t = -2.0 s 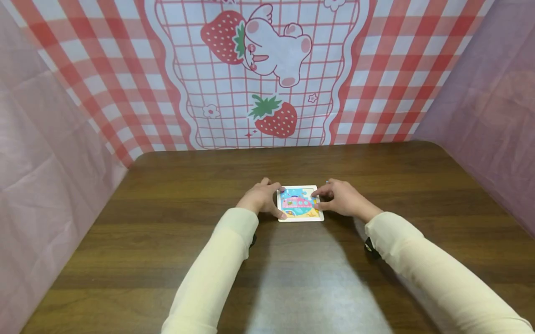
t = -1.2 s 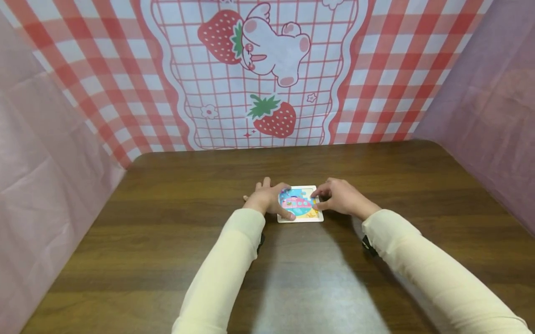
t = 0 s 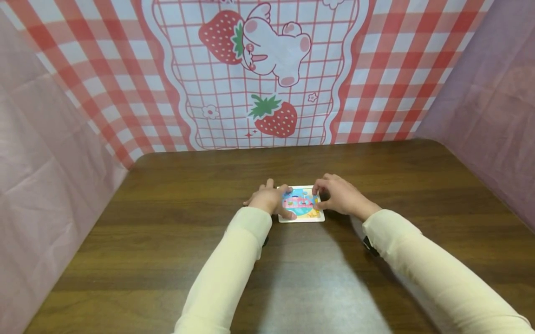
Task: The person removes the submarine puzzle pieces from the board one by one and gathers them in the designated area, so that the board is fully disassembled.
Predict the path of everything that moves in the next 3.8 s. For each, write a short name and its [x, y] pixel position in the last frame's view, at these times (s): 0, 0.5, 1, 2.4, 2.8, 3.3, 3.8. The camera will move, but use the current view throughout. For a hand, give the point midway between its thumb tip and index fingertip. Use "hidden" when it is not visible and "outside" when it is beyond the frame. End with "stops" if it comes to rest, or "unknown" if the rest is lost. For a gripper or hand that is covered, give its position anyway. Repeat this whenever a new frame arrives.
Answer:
light blue corner puzzle piece: [310, 193] [311, 193] [311, 193] [311, 192] [324, 193] [334, 185] [333, 184]
pink and blue edge puzzle piece: [312, 201] [312, 201] [311, 200] [313, 199] [333, 190] [347, 183] [355, 182]
right hand: [319, 202] [321, 203] [319, 203] [323, 200] [333, 194] [354, 184] [362, 183]

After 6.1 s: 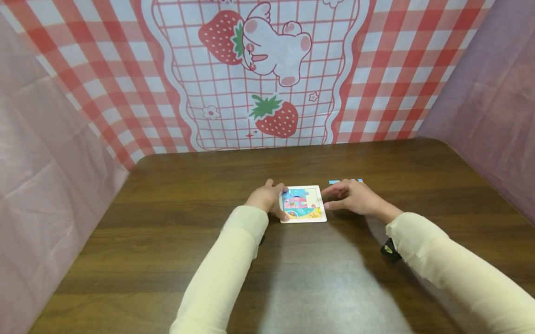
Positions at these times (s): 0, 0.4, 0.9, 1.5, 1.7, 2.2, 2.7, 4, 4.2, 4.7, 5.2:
yellow corner puzzle piece: [315, 212] [315, 212] [315, 212] [315, 212] [315, 213] [315, 211] [316, 211] [316, 211] [317, 208] [337, 196] [361, 186]
right hand: [327, 201] [320, 210] [319, 212] [322, 214] [323, 214] [323, 213] [322, 213] [323, 212] [325, 209] [344, 197] [366, 186]

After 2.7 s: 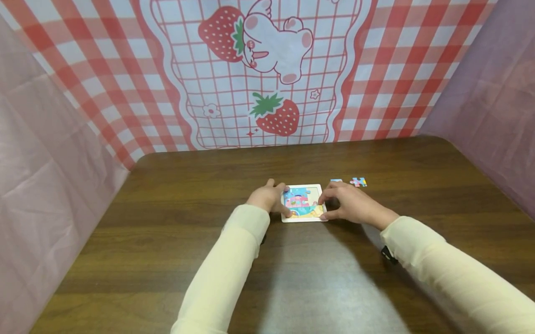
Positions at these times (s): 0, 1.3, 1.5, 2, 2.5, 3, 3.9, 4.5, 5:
yellow corner puzzle piece: [318, 211] [318, 211] [319, 207] [338, 195] [363, 185] [374, 179] stops
right hand: [324, 212] [325, 212] [326, 208] [346, 196] [369, 185] [380, 179] [380, 179] [360, 180] [336, 186]

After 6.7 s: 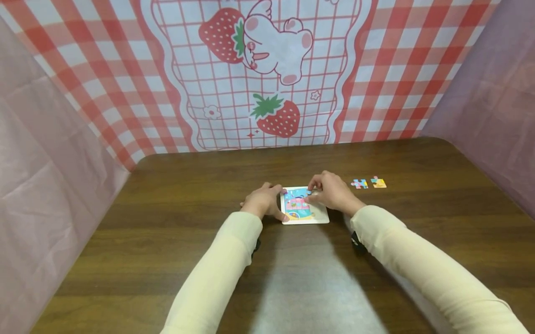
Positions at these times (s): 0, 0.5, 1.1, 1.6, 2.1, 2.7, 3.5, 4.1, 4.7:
blue edge puzzle piece: [302, 193] [301, 192] [308, 184] [332, 187] [343, 197] [344, 200] stops
right hand: [312, 196] [308, 193] [316, 185] [338, 188] [350, 198] [351, 201] [342, 192] [321, 197] [311, 204]

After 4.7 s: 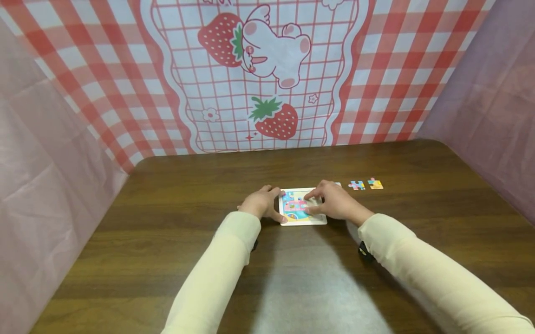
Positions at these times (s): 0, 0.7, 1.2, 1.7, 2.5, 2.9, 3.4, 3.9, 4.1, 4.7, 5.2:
pink center puzzle piece: [302, 205] [301, 203] [301, 202] [302, 201] [326, 194] [350, 192] [364, 198] stops
right hand: [310, 205] [308, 206] [308, 205] [310, 204] [333, 194] [356, 194] [368, 199] [371, 202] [371, 202] [371, 202] [365, 196]

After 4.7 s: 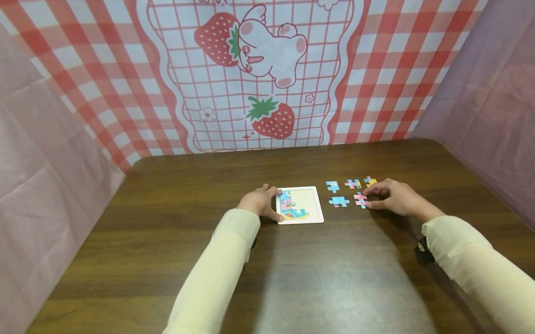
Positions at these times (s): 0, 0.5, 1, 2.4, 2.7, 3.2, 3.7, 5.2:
teal and yellow edge puzzle piece: [300, 214] [300, 214] [300, 214] [301, 213] [301, 213] [303, 210] [304, 209] [363, 189]
right hand: [367, 201] [361, 195] [335, 200] [309, 214] [309, 214] [311, 211] [310, 209] [368, 188]

